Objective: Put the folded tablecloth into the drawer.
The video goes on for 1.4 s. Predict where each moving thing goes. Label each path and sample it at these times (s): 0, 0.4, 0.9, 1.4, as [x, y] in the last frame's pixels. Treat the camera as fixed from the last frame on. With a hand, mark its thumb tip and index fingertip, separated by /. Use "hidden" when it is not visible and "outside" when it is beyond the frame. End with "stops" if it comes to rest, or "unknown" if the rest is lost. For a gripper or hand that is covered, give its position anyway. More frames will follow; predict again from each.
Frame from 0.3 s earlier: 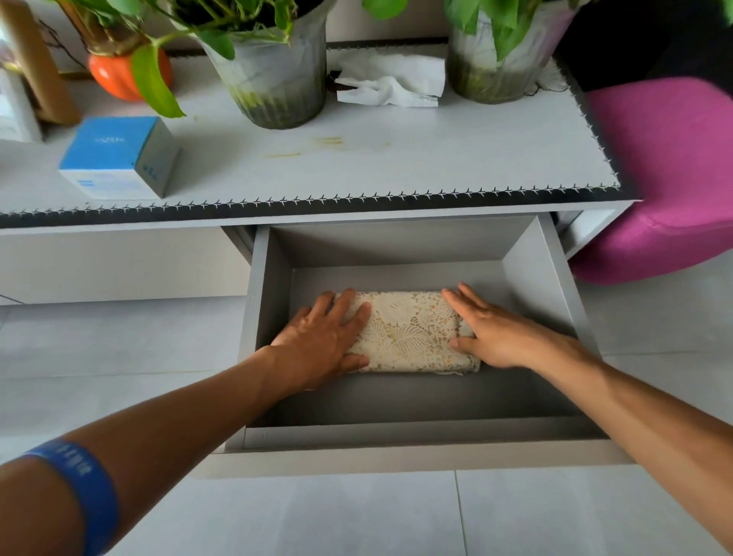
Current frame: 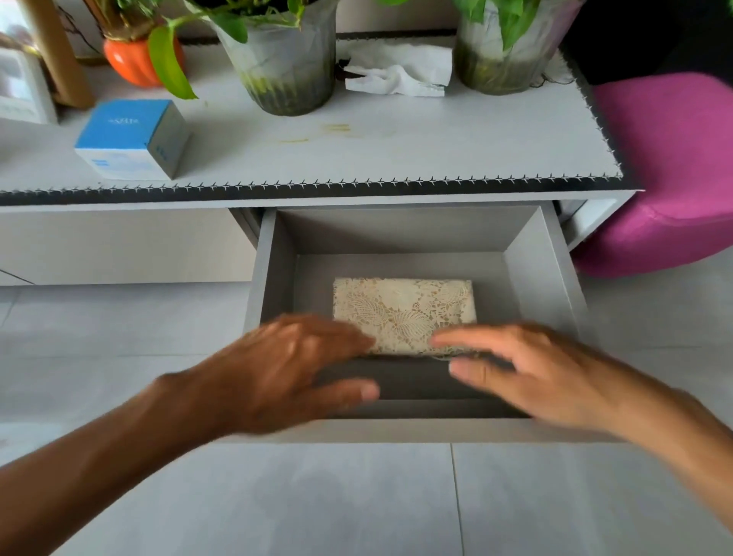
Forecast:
grey drawer with beige front: [415, 332] [418, 305] [418, 261] [415, 240]
left hand: [371, 391]/[377, 335] [341, 424]/[381, 388] [302, 314]/[353, 284] [306, 274]/[345, 228]
right hand: [446, 374]/[420, 326] [479, 403]/[435, 371] [493, 322]/[453, 285] [471, 306]/[455, 237]

